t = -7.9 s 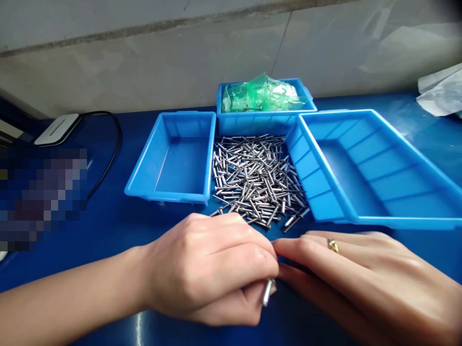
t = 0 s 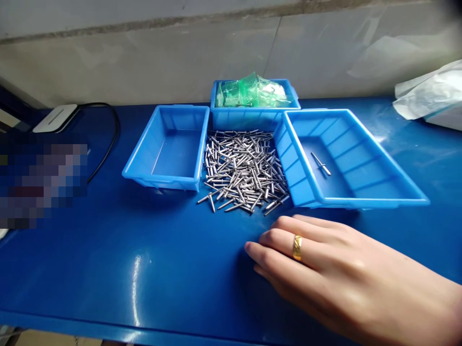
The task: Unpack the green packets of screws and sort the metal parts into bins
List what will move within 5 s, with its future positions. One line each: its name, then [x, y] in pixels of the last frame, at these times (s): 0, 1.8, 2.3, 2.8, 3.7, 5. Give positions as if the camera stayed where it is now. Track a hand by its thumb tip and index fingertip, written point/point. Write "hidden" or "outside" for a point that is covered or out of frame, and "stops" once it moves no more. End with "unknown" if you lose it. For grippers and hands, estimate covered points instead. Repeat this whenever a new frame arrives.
silver screw: hidden hidden [247, 211] [247, 220] [251, 237] [261, 239]
right hand: [271, 255]/[255, 262] [266, 242]/[256, 252] [279, 239]/[247, 232] [292, 227]/[251, 238] [262, 234]/[267, 272] [257, 222]/[259, 253]

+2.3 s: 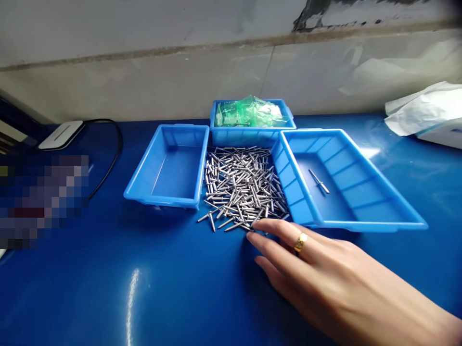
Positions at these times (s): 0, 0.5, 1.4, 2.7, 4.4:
silver screw: [247, 228] [247, 239] [251, 259] [261, 261] [255, 262]
right hand: [280, 258]/[248, 251] [292, 247]/[252, 258] [262, 257]/[269, 297] [257, 243]/[260, 275] [274, 243]/[267, 283]

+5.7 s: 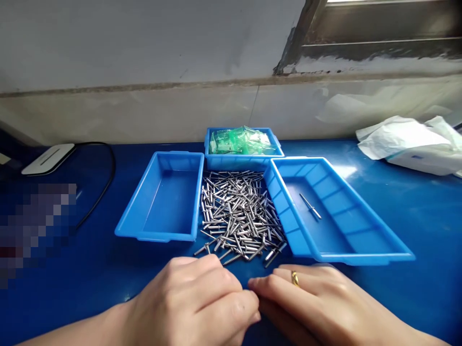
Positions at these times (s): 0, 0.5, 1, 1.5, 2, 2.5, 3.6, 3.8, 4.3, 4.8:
silver screw: hidden [251, 286] [258, 276] [249, 271] [256, 294] [257, 296] [267, 306] [255, 280] [257, 284] [261, 295]
left hand: [247, 299]/[249, 308] [241, 274]/[242, 293] [262, 296]/[251, 311] [243, 274]/[234, 306] [254, 284]/[240, 303] [260, 294]/[259, 305] [260, 297]/[263, 305] [242, 268]/[245, 284] [254, 276]/[251, 293] [245, 293]/[248, 312]

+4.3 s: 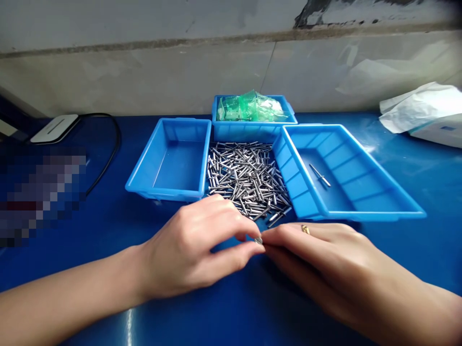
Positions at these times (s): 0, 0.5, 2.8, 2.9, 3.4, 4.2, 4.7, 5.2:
silver screw: [258, 240] [262, 248] [169, 151] stops
silver screw: hidden hidden [234, 220] [234, 220] [236, 226] [249, 230] [260, 234] [269, 251]
left hand: [257, 228]/[253, 245] [248, 244]/[249, 261] unknown
right hand: [278, 238]/[276, 276] [259, 235]/[265, 268] [257, 245]/[244, 243] [252, 250]/[246, 241] [253, 246]/[234, 230] [273, 237]/[273, 274] [262, 264]/[255, 247] [277, 231]/[262, 258]

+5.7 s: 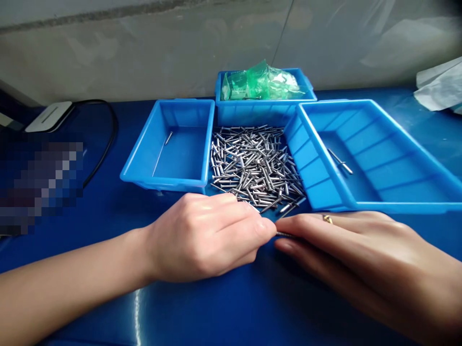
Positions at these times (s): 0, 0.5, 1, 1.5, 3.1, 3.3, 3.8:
silver screw: [282, 234] [275, 234] [275, 240] [273, 242] [282, 248] stops
left hand: [263, 227]/[262, 241] [269, 223]/[254, 238] [272, 246]/[254, 251] [266, 234]/[244, 250] [258, 234]/[255, 251] [262, 231]/[242, 248] [279, 240]/[254, 247]
right hand: [287, 238]/[289, 263] [293, 236]/[292, 271] [280, 228]/[274, 255] [288, 232]/[291, 269] [280, 244]/[288, 272] [287, 244]/[295, 274] [292, 247]/[295, 280]

